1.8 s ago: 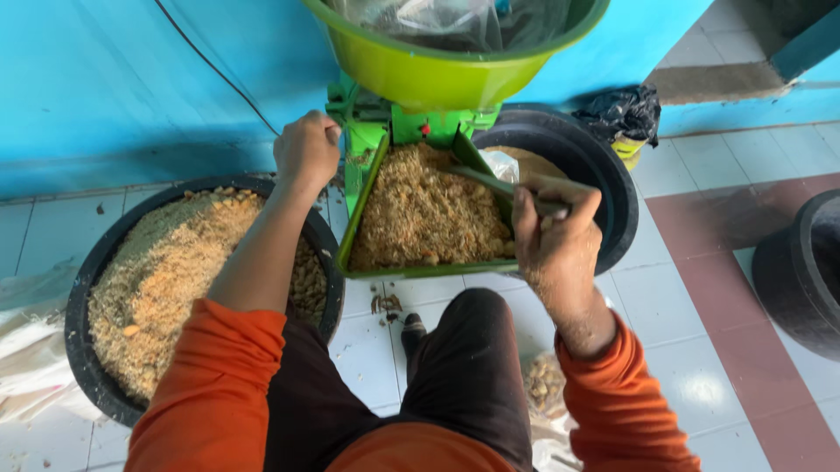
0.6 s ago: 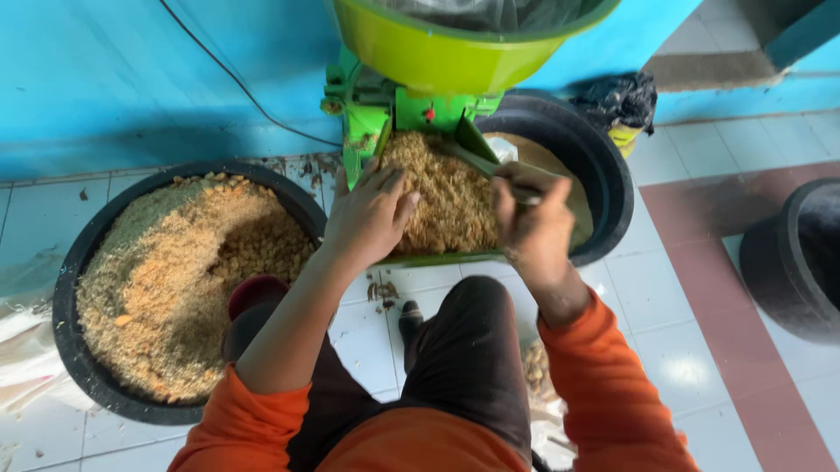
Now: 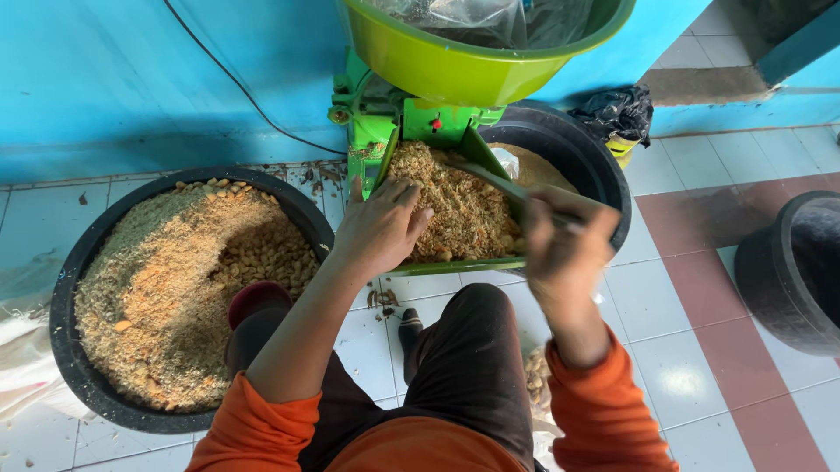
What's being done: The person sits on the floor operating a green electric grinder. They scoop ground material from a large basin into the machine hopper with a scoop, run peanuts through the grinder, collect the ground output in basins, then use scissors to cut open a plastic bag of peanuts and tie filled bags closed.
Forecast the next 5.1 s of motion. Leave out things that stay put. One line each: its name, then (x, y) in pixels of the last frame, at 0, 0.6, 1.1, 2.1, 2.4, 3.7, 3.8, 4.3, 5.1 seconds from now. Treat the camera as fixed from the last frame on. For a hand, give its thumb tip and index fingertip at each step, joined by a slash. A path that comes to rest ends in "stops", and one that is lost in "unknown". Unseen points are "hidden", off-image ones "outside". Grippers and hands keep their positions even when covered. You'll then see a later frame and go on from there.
wooden stick: (512, 191) (483, 178) (489, 167) (503, 183) (499, 183) (504, 190) (515, 199) (527, 200) (537, 191)
left hand: (425, 211)/(412, 189) (427, 216)/(413, 194) (431, 219)/(415, 200) (428, 227)/(422, 208) (428, 230)/(421, 208) (428, 227)/(421, 205) (428, 222)/(420, 205) (431, 186)/(416, 174) (413, 170)/(417, 173)
right hand: (532, 203)/(560, 201) (490, 184)/(520, 178) (511, 166)/(541, 164) (515, 195)/(544, 194) (512, 197)/(541, 196) (525, 209)/(554, 205) (528, 205)/(555, 205) (551, 215)/(583, 213) (571, 211)/(604, 209)

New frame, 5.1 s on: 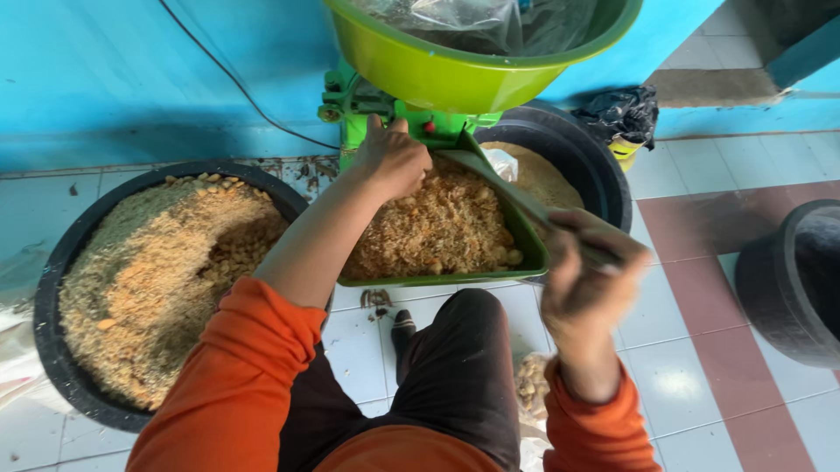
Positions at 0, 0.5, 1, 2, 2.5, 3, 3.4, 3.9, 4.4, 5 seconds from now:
wooden stick: (528, 206) (491, 206) (548, 208) (485, 198) (474, 205) (479, 192) (476, 196) (449, 194) (513, 220) (493, 207)
left hand: (405, 173)/(409, 176) (405, 192)/(404, 195) (407, 186)/(400, 191) (394, 173)/(392, 167) (395, 186)/(395, 183) (403, 194)/(401, 188) (404, 207)/(400, 186) (404, 206)/(402, 187) (411, 212)/(405, 186) (406, 222)/(406, 206)
right hand: (563, 229)/(598, 228) (508, 231)/(541, 229) (586, 231)/(615, 232) (508, 233)/(534, 233) (514, 229)/(545, 226) (506, 210)/(536, 210) (503, 214)/(532, 215) (478, 230)/(505, 221) (529, 227)/(560, 228) (525, 232)/(553, 228)

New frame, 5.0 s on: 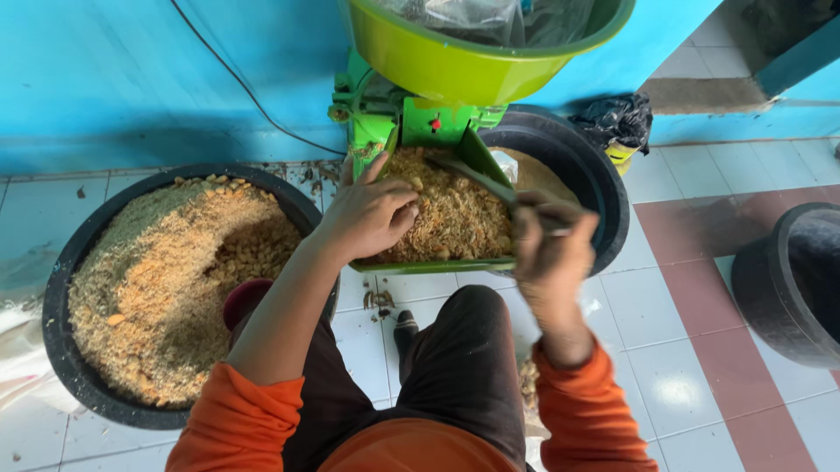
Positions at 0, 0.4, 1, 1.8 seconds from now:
wooden stick: (499, 191) (487, 192) (458, 189) (488, 209)
right hand: (529, 215)/(555, 211) (503, 218)/(534, 209) (473, 222)/(497, 216) (507, 228)/(536, 228)

